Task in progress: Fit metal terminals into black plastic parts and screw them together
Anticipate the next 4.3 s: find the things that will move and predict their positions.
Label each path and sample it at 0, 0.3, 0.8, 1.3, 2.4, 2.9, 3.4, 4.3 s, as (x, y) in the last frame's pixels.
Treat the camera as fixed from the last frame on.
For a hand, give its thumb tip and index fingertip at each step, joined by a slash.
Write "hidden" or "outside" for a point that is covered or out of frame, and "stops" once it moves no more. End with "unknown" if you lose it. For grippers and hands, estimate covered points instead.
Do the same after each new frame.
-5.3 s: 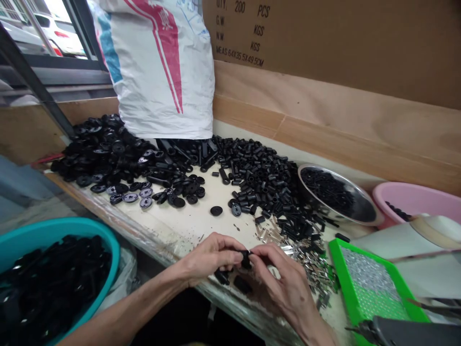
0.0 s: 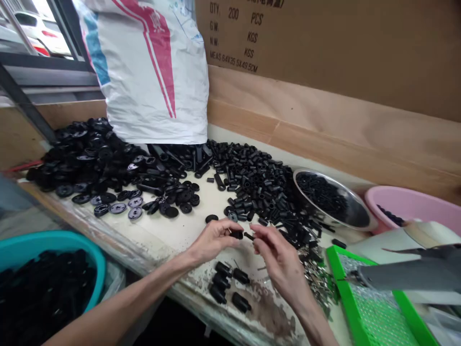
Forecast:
black plastic cylindrical part: (236, 234) (237, 236) (236, 241) (236, 240) hidden hidden (253, 244) (234, 242)
left hand: (243, 242)/(247, 231) (241, 245)/(248, 233) (238, 246)/(248, 239) (241, 246)/(247, 241) unknown
right hand: (261, 238)/(253, 227) (250, 242)/(241, 227) (247, 245)/(240, 222) (246, 241)/(242, 244) unknown

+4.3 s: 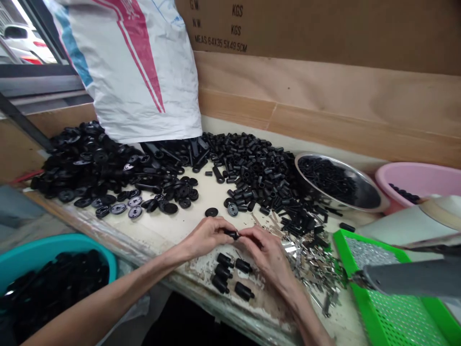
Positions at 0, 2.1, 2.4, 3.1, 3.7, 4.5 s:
black plastic cylindrical part: (232, 234) hidden (245, 233) (226, 243) (225, 251) (225, 250)

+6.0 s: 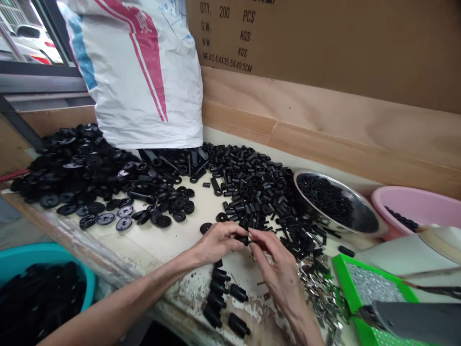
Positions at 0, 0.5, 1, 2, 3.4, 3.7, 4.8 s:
black plastic cylindrical part: (243, 238) (241, 240) (242, 241) (243, 240) (229, 248) (194, 281) (193, 294)
black plastic cylindrical part: (218, 262) (218, 262) (218, 262) (218, 262) (218, 262) (218, 262) (236, 225)
left hand: (245, 245)/(251, 237) (244, 246)/(251, 242) (239, 243)/(250, 239) (242, 244)/(251, 238) (228, 252)/(236, 246) (195, 285)/(204, 280) (236, 234)/(236, 228)
right hand: (255, 245)/(248, 231) (252, 243)/(247, 242) (253, 240)/(252, 251) (254, 243)/(249, 247) (247, 250)/(238, 256) (256, 245)/(250, 246) (263, 233)/(264, 239)

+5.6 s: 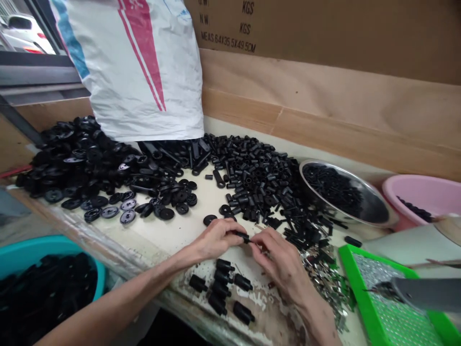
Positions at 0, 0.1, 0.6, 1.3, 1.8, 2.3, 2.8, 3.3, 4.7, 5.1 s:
black plastic cylindrical part: (242, 235) (245, 236) (239, 238) (239, 237) (212, 245) (204, 256) (220, 253) (225, 246) (234, 242) (236, 242)
left hand: (244, 241)/(251, 236) (245, 239)/(250, 235) (243, 245)/(249, 240) (238, 235)/(247, 236) (215, 252)/(220, 245) (208, 266)/(212, 257) (224, 259)/(229, 254) (223, 252)/(233, 246) (233, 242)/(244, 240) (231, 242)/(243, 240)
right hand: (255, 243)/(252, 245) (256, 239)/(253, 241) (250, 239)/(253, 250) (248, 232)/(256, 249) (252, 231)/(244, 235) (252, 234)/(246, 231) (234, 251)/(231, 257) (236, 248)/(236, 257) (246, 241)/(246, 255) (245, 238)/(247, 256)

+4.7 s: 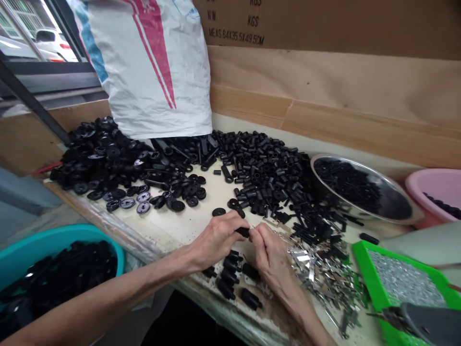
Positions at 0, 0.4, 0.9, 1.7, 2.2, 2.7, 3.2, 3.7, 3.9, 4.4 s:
black plastic cylindrical part: (243, 232) (244, 232) (243, 227) (243, 232) (238, 228) (229, 236) (235, 238) stops
left hand: (241, 232)/(252, 230) (239, 232)/(252, 231) (243, 233)/(251, 227) (240, 232)/(252, 230) (238, 233)/(246, 226) (233, 242)/(238, 234) (237, 243)/(241, 238) (235, 239)/(244, 234) stops
right hand: (254, 231)/(254, 245) (254, 228)/(255, 245) (257, 231)/(250, 227) (252, 231)/(254, 242) (253, 227)/(248, 237) (241, 238)/(236, 237) (245, 235)/(247, 246) (245, 235)/(248, 248) (245, 234)/(248, 247) (246, 231)/(251, 247)

